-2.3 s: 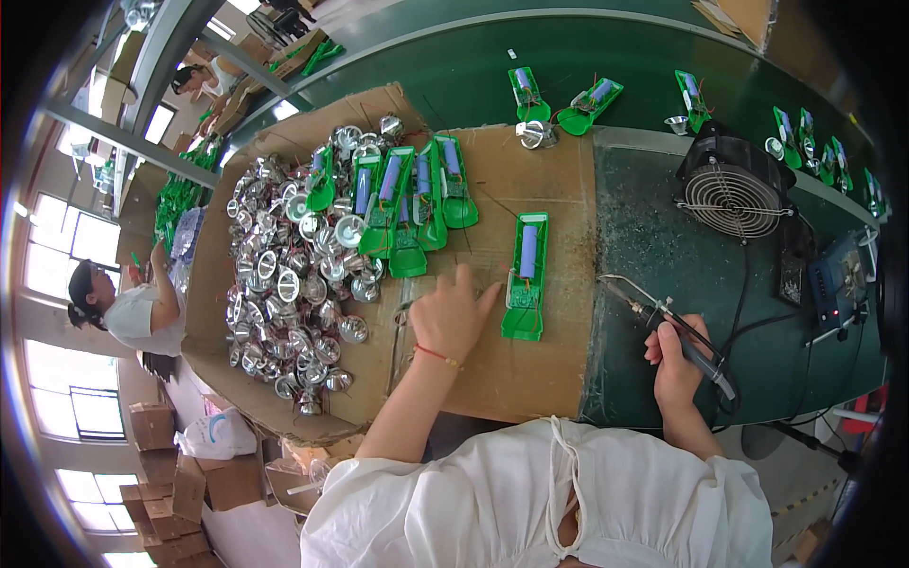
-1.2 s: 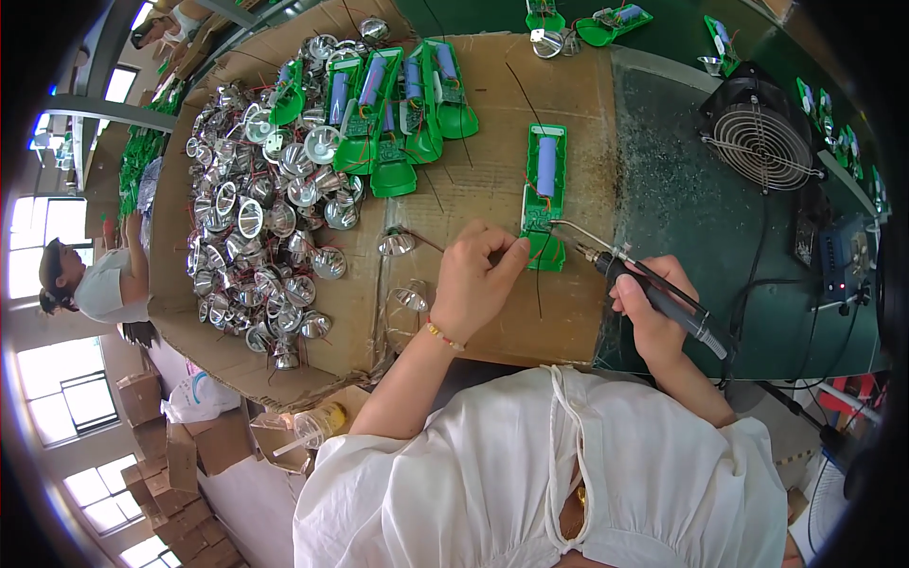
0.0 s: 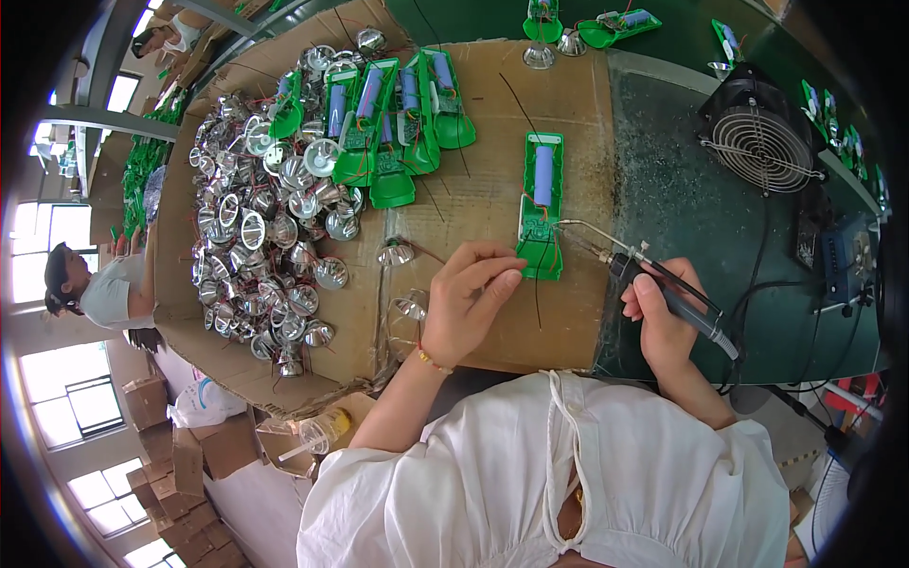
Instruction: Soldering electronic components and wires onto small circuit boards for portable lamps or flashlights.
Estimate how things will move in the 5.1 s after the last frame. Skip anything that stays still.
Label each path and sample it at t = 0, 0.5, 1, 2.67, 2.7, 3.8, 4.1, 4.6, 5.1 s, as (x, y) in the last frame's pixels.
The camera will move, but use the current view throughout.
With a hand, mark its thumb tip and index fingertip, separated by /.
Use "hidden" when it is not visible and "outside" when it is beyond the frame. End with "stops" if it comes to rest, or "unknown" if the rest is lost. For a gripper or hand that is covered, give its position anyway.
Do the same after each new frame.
soldering iron with solder feeder: (670, 298) (651, 301) (672, 305) (698, 296) (698, 296) (710, 306) (689, 328) (646, 315) (655, 314)
green lamp housing with battery: (365, 119) (365, 119) (365, 119) (366, 121) (365, 122) (542, 226) stops
left hand: (514, 270)/(513, 262) (531, 249)/(523, 250) (529, 245)/(522, 250) (345, 173)/(330, 180) (344, 173)/(330, 181) (438, 247)/(435, 245) (463, 241)/(455, 243) (515, 261)/(506, 263) (518, 259)/(507, 264)
right hand: (640, 275)/(645, 270) (622, 283)/(629, 279) (642, 280)/(648, 276) (668, 263)/(669, 263) (668, 263)/(669, 263) (683, 276)/(684, 268) (661, 305)/(666, 295) (612, 304)/(622, 294) (621, 292)/(626, 287)

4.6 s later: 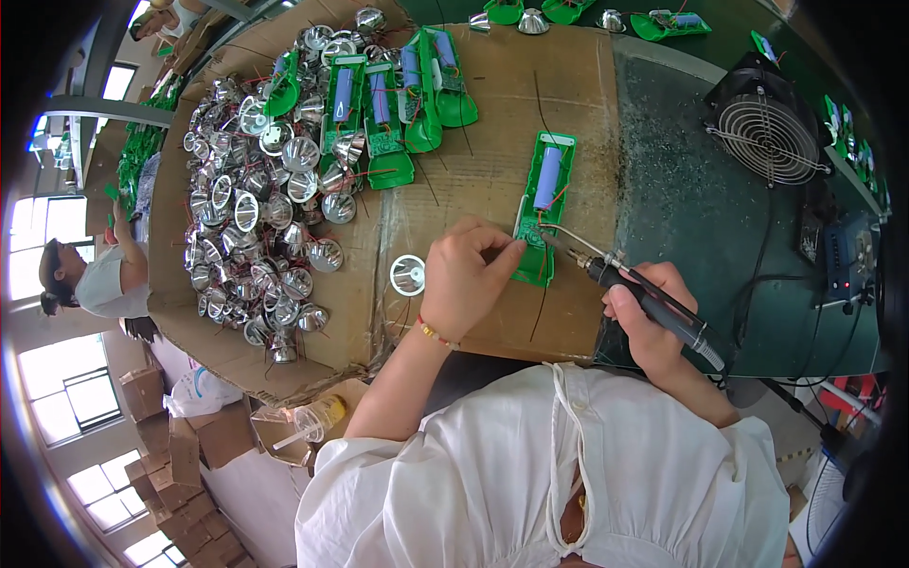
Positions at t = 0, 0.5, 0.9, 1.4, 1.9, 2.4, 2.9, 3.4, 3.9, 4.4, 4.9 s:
soldering iron with solder feeder: (650, 301) (660, 300) (665, 304) (663, 312) (659, 313) (687, 306) (713, 299) (716, 299) (711, 288) stops
green lamp housing with battery: (543, 207) (543, 207) (543, 207) (543, 207) (543, 207) (543, 207) (543, 207) outside outside stops
silver reflector cup with wires: hidden hidden hidden hidden hidden hidden hidden (571, 10) outside stops
left hand: (516, 243)/(506, 245) (518, 241)/(507, 247) (510, 246)/(505, 244) (521, 255)/(516, 250) (529, 248)/(520, 248) (527, 248)/(518, 251) (512, 248)/(502, 239) outside (525, 0)/outside (436, 73)/(405, 81) (433, 114)/(432, 104)
right hand: (615, 289)/(625, 279) (625, 277)/(630, 272) (633, 283)/(636, 276) (632, 292)/(639, 282) (625, 291)/(632, 286) unknown

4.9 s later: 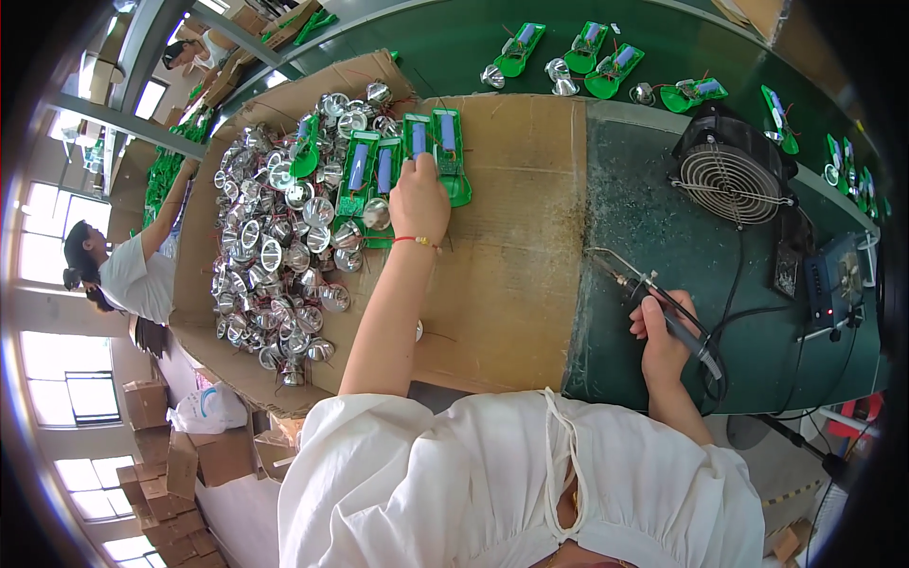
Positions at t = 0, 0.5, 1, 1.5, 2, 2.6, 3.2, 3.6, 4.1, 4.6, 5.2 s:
soldering iron with solder feeder: (677, 327) (684, 324) (677, 327) (668, 329) (629, 330) (596, 320) (591, 312) (593, 315) (597, 313) (593, 302) (602, 296)
green lamp housing with battery: (418, 148) (469, 222) (475, 244) stops
silver reflector cup with wires: hidden hidden hidden hidden (363, 267) (470, 328) (485, 333) (488, 335) (489, 335) (498, 334) (496, 333)
left hand: (432, 179)/(431, 171) (503, 262)/(500, 253) (379, 245)/(377, 236) (365, 231)/(356, 229) (346, 244)/(345, 244) (455, 289)/(454, 295) (477, 287)/(471, 293) stops

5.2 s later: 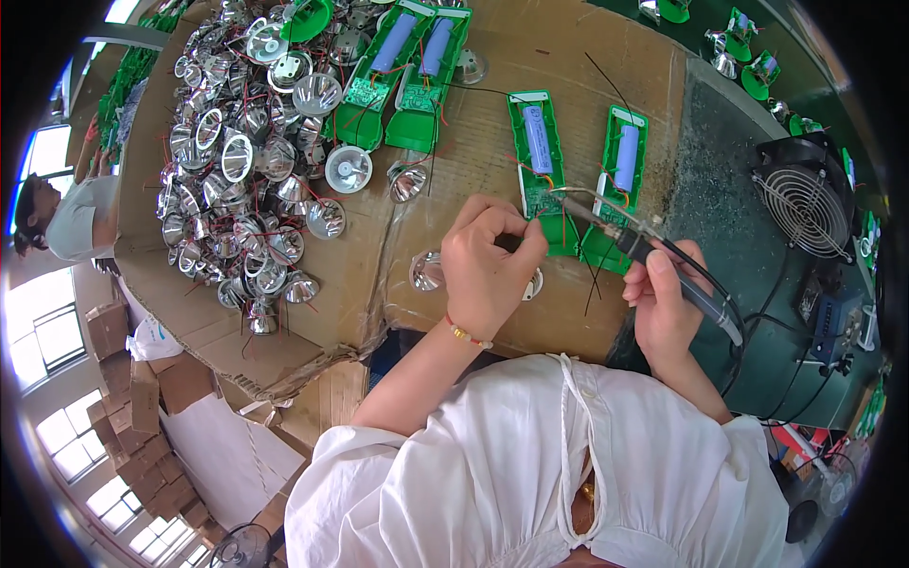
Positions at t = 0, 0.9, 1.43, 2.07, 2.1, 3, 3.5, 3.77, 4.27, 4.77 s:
soldering iron with solder feeder: (680, 280) (726, 319) (731, 307) (705, 337) (703, 335) (710, 321) (707, 324) (707, 320) (711, 322) (714, 325)
green lamp housing with battery: (541, 170) (589, 14) hidden hidden hidden hidden hidden hidden hidden hidden
silver reflector cup with wires: (428, 270) (428, 270) (428, 270) (532, 239) (536, 238) hidden hidden hidden hidden (553, 249)
silver reflector cup with wires: (531, 283) (559, 78) (570, 51) (589, 4) (589, 4) hidden hidden hidden hidden hidden
left hand: (534, 223)/(524, 228) (563, 30)/(545, 33) (457, 271)/(463, 238) (564, 233)/(558, 227) (569, 229)/(561, 225) unknown
right hand: (653, 250)/(651, 251) (708, 287)/(709, 283) (727, 283)/(723, 275) (680, 308)/(689, 300) (679, 305)/(688, 298) (687, 286)/(689, 282) stops

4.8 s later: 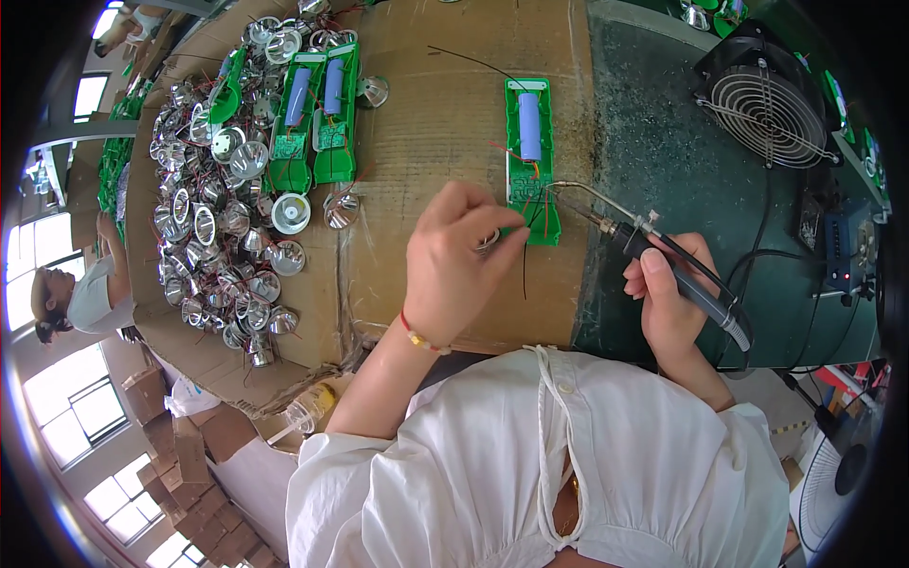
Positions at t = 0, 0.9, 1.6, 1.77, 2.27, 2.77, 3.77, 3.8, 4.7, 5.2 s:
soldering iron with solder feeder: (683, 280) (661, 269) (837, 319) (836, 313) (833, 289) (834, 290) (702, 295) (701, 292) (719, 276) (723, 265)
green lamp housing with battery: hidden hidden hidden hidden hidden hidden outside outside (570, 130) (548, 175)
silver reflector cup with wires: (486, 240) hidden hidden hidden hidden hidden outside stops
left hand: (518, 224)/(512, 215) (507, 209)/(497, 215) (473, 200)/(463, 215) (479, 198)/(471, 212) (476, 198)/(466, 212) (478, 198)/(469, 212) outside outside (513, 177)/(501, 179) (521, 236)/(506, 235)
right hand: (647, 249)/(653, 242) (621, 240)/(628, 236) (841, 292)/(854, 308) (837, 286)/(855, 310) (834, 271)/(854, 283) (833, 272)/(854, 282) (662, 259)/(680, 247) (662, 257)/(680, 246) (696, 241)/(701, 237) (705, 239)/(708, 229)

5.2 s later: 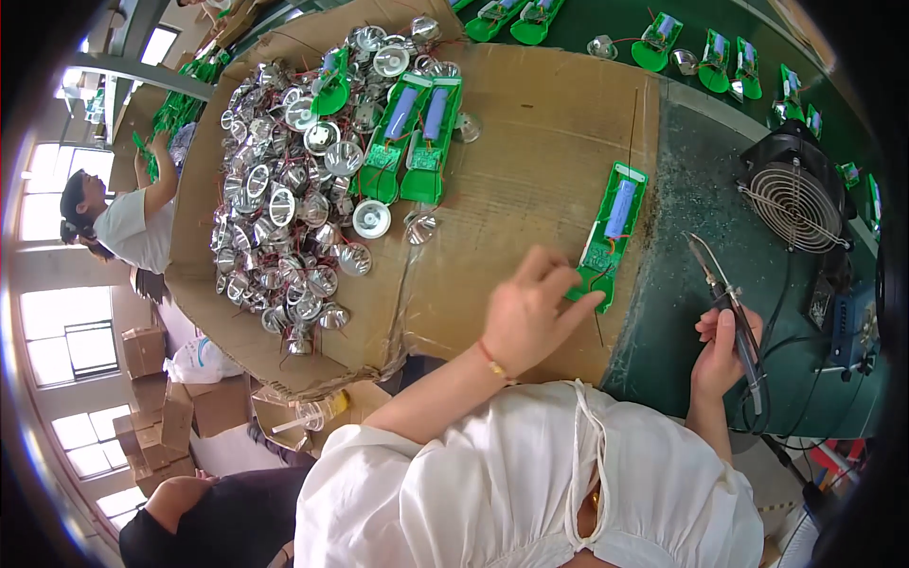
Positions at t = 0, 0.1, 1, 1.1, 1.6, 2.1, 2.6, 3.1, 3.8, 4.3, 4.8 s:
soldering iron with solder feeder: (739, 334) (737, 339) (690, 363) (689, 362) (689, 363) (696, 363) (697, 350) (701, 350) (731, 338) (721, 343) (737, 330)
green lamp housing with battery: (609, 236) (609, 237) (609, 237) (609, 237) (609, 237) (609, 237) (609, 237) (609, 237) (637, 157) (653, 21) (653, 21)
green lamp housing with battery: (537, 17) (537, 17) (537, 17) (537, 17) (537, 17) (537, 17) (537, 17) (537, 17) (537, 17) (599, 14) (590, 167)
silver reflector cup with wires: (419, 227) (419, 227) (542, 283) (543, 283) (552, 280) (547, 281) (553, 287) (553, 282) (609, 247) (627, 48) (627, 48)
left hand: (578, 284)/(566, 281) (520, 245)/(497, 238) (573, 265)/(562, 267) (575, 267)/(564, 268) (580, 263)/(567, 266) (580, 258)/(571, 260) (581, 280)/(574, 280) (581, 279)/(574, 278) (600, 196)/(589, 206) (587, 42)/(567, 39) (589, 233)/(573, 238)
right hand: (728, 310)/(731, 301) (726, 314)/(730, 305) (660, 339)/(671, 328) (662, 337)/(671, 331) (668, 339)/(675, 333) (670, 337)/(681, 328) (667, 321)/(674, 318) (677, 317)/(681, 316) (716, 303)/(717, 300) (692, 308)/(702, 310) (720, 293)/(719, 289)

